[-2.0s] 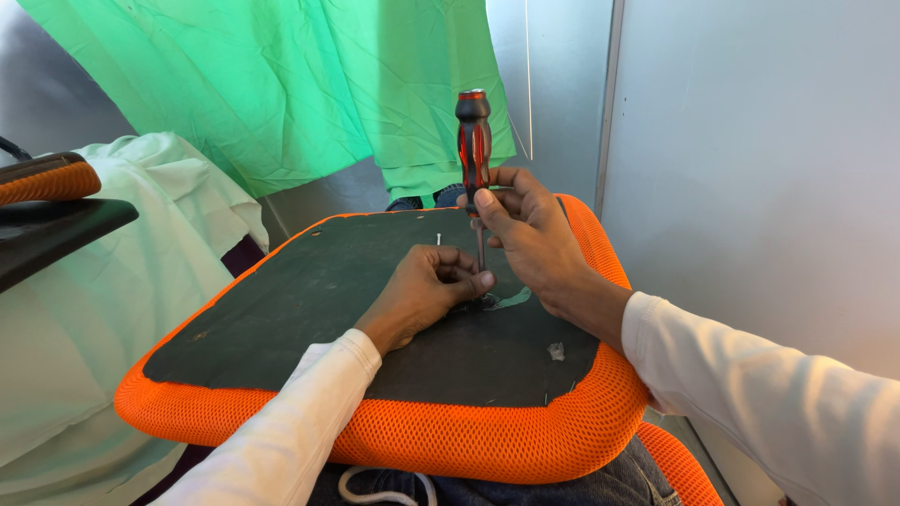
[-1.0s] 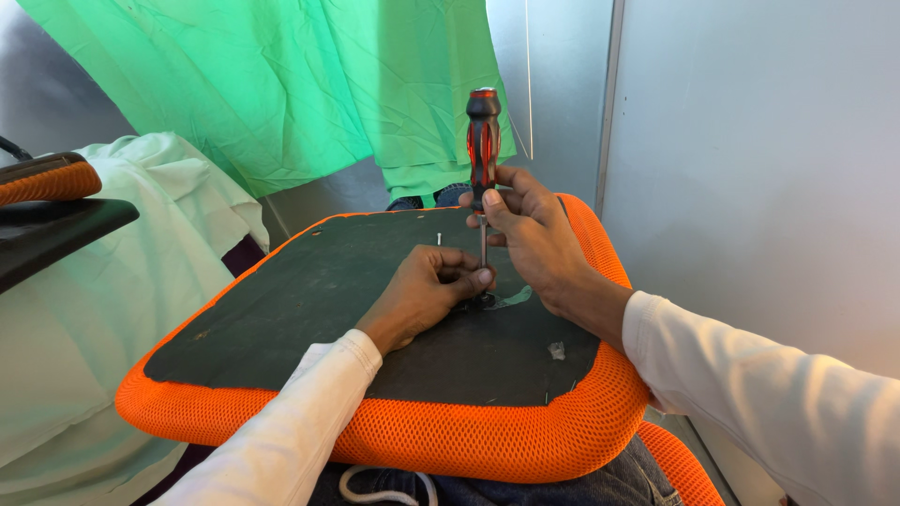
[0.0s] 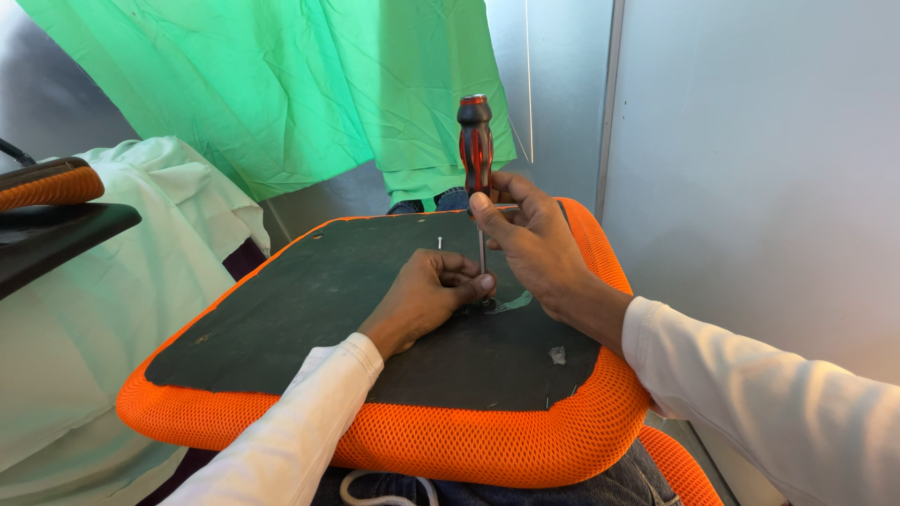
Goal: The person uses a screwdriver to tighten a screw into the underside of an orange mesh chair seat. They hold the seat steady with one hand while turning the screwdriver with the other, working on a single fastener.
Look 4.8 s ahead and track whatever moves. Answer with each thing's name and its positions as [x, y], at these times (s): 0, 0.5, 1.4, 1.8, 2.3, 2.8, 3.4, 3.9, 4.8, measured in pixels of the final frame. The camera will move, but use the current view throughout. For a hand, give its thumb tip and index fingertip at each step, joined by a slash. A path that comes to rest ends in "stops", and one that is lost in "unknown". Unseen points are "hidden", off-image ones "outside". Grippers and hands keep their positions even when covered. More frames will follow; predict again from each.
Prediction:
right hand: [474, 198]/[475, 185] [463, 206]/[461, 194] [475, 197]/[467, 187] [475, 199]/[470, 184] [455, 216]/[461, 193] [462, 211]/[464, 202] [464, 207]/[463, 200] [476, 200]/[475, 177] [463, 203]/[466, 200]

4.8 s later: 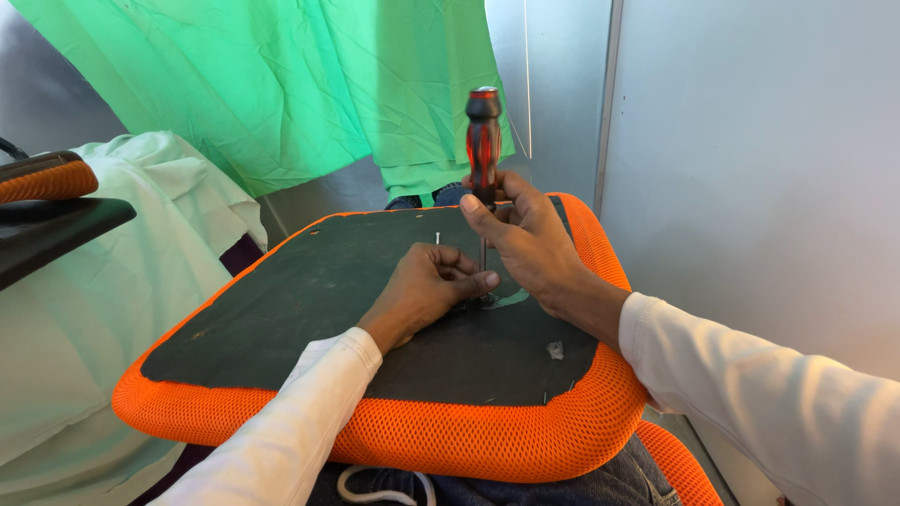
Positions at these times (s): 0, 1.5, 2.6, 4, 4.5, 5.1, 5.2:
left hand: [496, 283]/[480, 285] [498, 281]/[483, 288] [496, 276]/[496, 269] [492, 278]/[496, 275] [495, 281]/[494, 282] [492, 281]/[487, 283] [493, 286]/[483, 286]
right hand: [464, 200]/[467, 197] [465, 207]/[472, 184] [478, 194]/[468, 181] [494, 195]/[480, 177] [480, 197]/[476, 183] [473, 196]/[466, 189] [462, 202]/[460, 191]

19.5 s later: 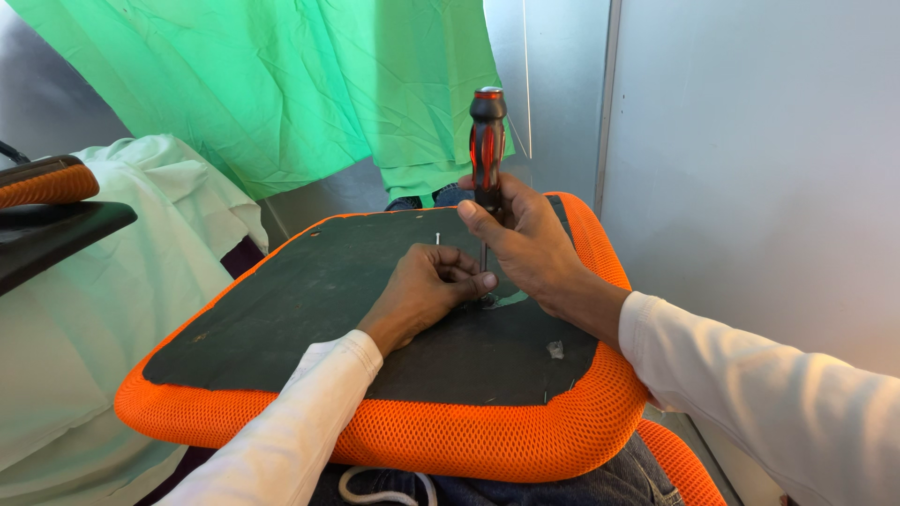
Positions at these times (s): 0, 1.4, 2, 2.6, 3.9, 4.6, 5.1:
left hand: [492, 284]/[480, 285] [496, 285]/[485, 286] [496, 281]/[498, 272] [491, 276]/[492, 275] [497, 286]/[478, 292] [496, 286]/[485, 289] [498, 287]/[484, 286]
right hand: [462, 207]/[461, 191] [468, 203]/[468, 191] [475, 195]/[471, 188] [474, 193]/[475, 178] [460, 208]/[460, 198] [466, 207]/[468, 200] [462, 204]/[467, 192]

